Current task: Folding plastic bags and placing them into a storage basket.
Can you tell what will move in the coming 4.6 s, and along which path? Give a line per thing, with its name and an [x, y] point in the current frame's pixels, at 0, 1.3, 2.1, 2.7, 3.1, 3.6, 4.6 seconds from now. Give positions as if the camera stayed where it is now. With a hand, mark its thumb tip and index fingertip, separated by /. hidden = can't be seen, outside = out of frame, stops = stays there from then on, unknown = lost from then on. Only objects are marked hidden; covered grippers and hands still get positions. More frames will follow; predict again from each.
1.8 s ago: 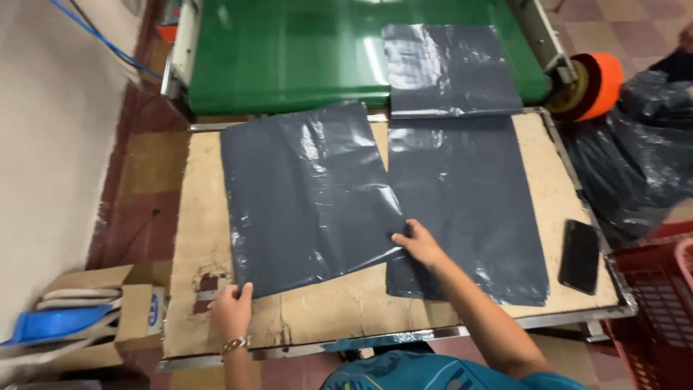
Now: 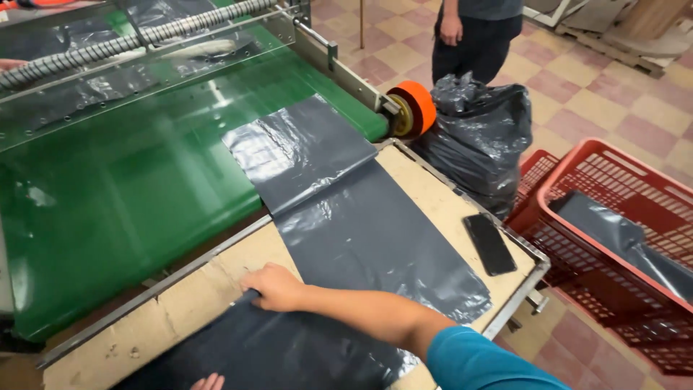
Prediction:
dark gray plastic bag: [265, 352] outside outside outside outside stops
dark gray plastic bag: [346, 206] [346, 206] [346, 206] [360, 231] [349, 227] [339, 231] [435, 342]
right hand: [253, 300]/[250, 293] outside outside [399, 346]/[397, 340] [442, 285]/[468, 266] [447, 267]/[449, 246] [652, 331]/[600, 309]

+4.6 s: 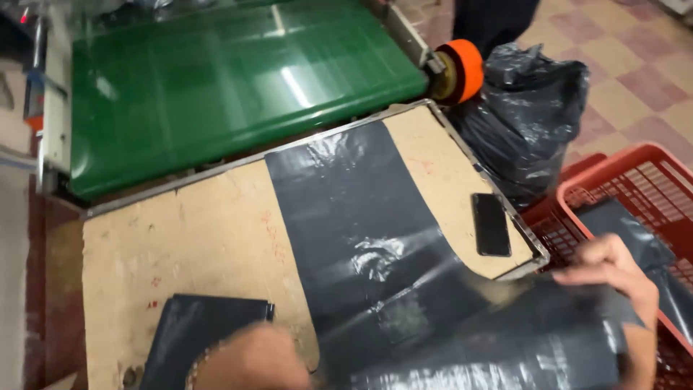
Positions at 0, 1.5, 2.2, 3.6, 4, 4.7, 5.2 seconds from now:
dark gray plastic bag: [406, 287] [365, 218] [368, 245] [403, 269] [195, 350] [201, 342] [220, 318]
left hand: [306, 380]/[293, 379] [284, 196]/[322, 204] [341, 307]/[333, 293] [344, 285]/[342, 295] [145, 357]/[124, 366] [184, 339]/[139, 331] [205, 311]/[178, 309]
right hand: [583, 293]/[549, 271] [404, 171]/[405, 163] [411, 291]/[391, 263] [410, 271]/[401, 260] [242, 361]/[242, 354] outside [225, 341]/[225, 340]

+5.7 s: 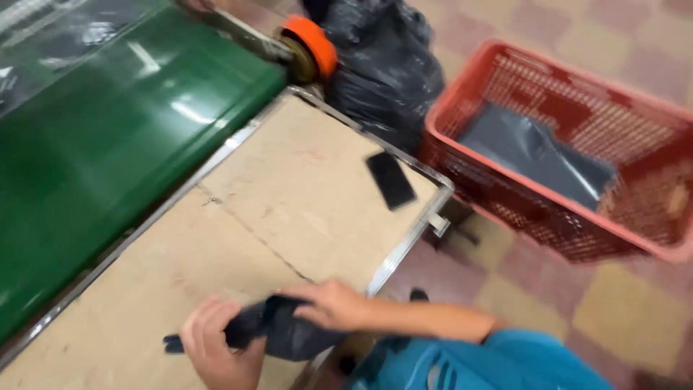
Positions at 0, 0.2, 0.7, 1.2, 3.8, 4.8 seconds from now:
dark gray plastic bag: [276, 328] [357, 249] [577, 150] [562, 188] hidden hidden
left hand: [259, 322]/[236, 309] [317, 281]/[288, 268] [373, 226]/[362, 220] [392, 210]/[381, 202] outside [146, 300]/[148, 299]
right hand: [296, 312]/[279, 292] [397, 234]/[393, 233] [600, 153]/[602, 154] [582, 187]/[591, 189] [297, 277]/[295, 270] [284, 233]/[287, 218]

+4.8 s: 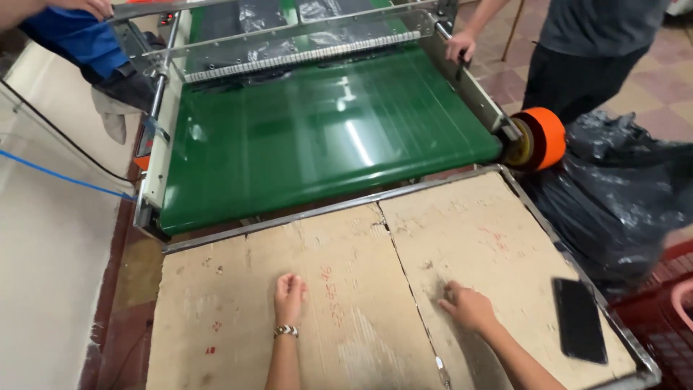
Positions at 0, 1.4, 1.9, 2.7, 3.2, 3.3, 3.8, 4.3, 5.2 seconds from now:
dark gray plastic bag: [338, 22] [432, 247] outside [427, 282] [423, 287] [426, 283] [435, 285] [436, 330] [446, 321]
left hand: [298, 276]/[296, 275] [344, 387]/[345, 371] outside [356, 244]/[343, 249] [354, 258]/[339, 251] [369, 253]/[355, 236] [373, 244]/[406, 252] [346, 302]/[338, 296] outside/[398, 371]
right hand: [442, 301]/[449, 288] [480, 312]/[473, 307] outside [466, 226]/[469, 226] [445, 226]/[459, 215] [444, 225]/[456, 215] [464, 233]/[467, 221] [517, 334]/[507, 333] [442, 354]/[439, 308]

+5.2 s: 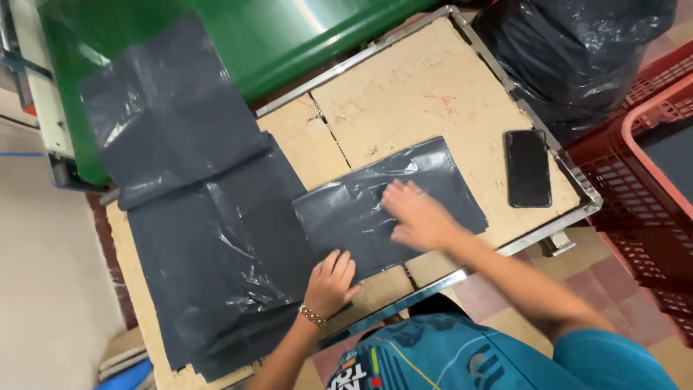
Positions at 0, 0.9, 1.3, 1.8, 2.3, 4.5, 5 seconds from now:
dark gray plastic bag: [388, 208] [440, 204] stops
dark gray plastic bag: [200, 200] [200, 200] [231, 238] [244, 244] [243, 248] [254, 244] [270, 235]
left hand: [365, 284]/[354, 260] [374, 217]/[360, 198] [245, 328]/[227, 307] [174, 349]/[178, 335] [248, 346]/[224, 325] [134, 309]/[128, 289] [206, 268]/[170, 262]
right hand: [388, 239]/[382, 196] [482, 234]/[487, 228] [311, 278]/[307, 251] [309, 316]/[283, 291] [300, 264]/[321, 259] [308, 199]/[282, 188] [279, 194]/[273, 174]

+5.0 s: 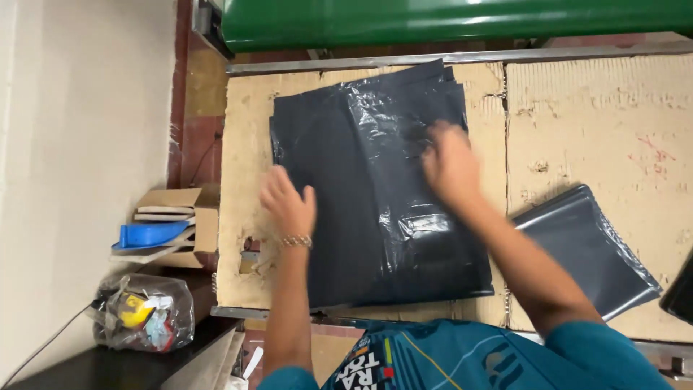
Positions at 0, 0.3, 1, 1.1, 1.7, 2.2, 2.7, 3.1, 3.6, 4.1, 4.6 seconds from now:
dark gray plastic bag: [377, 190] [377, 189] [379, 192] [380, 193] [375, 228] [367, 256] [367, 258] [373, 258] [396, 279] [437, 257] [495, 321]
left hand: [312, 193]/[286, 171] [364, 263]/[349, 230] [379, 186]/[379, 177] [373, 183]/[376, 176] [275, 166]/[318, 174] [283, 265]/[261, 241] [289, 291]/[293, 293] [305, 322]/[300, 318] [380, 360]/[372, 344] [393, 235]/[374, 235] [454, 321]/[449, 316]
right hand: [425, 160]/[432, 137] [400, 266]/[401, 228] [429, 121]/[457, 102] [429, 120]/[458, 100] [437, 203]/[448, 194] [459, 272]/[447, 247] [466, 289]/[457, 283] [470, 298]/[462, 297] [374, 359]/[374, 330] [466, 291]/[453, 291] [507, 323]/[512, 298]

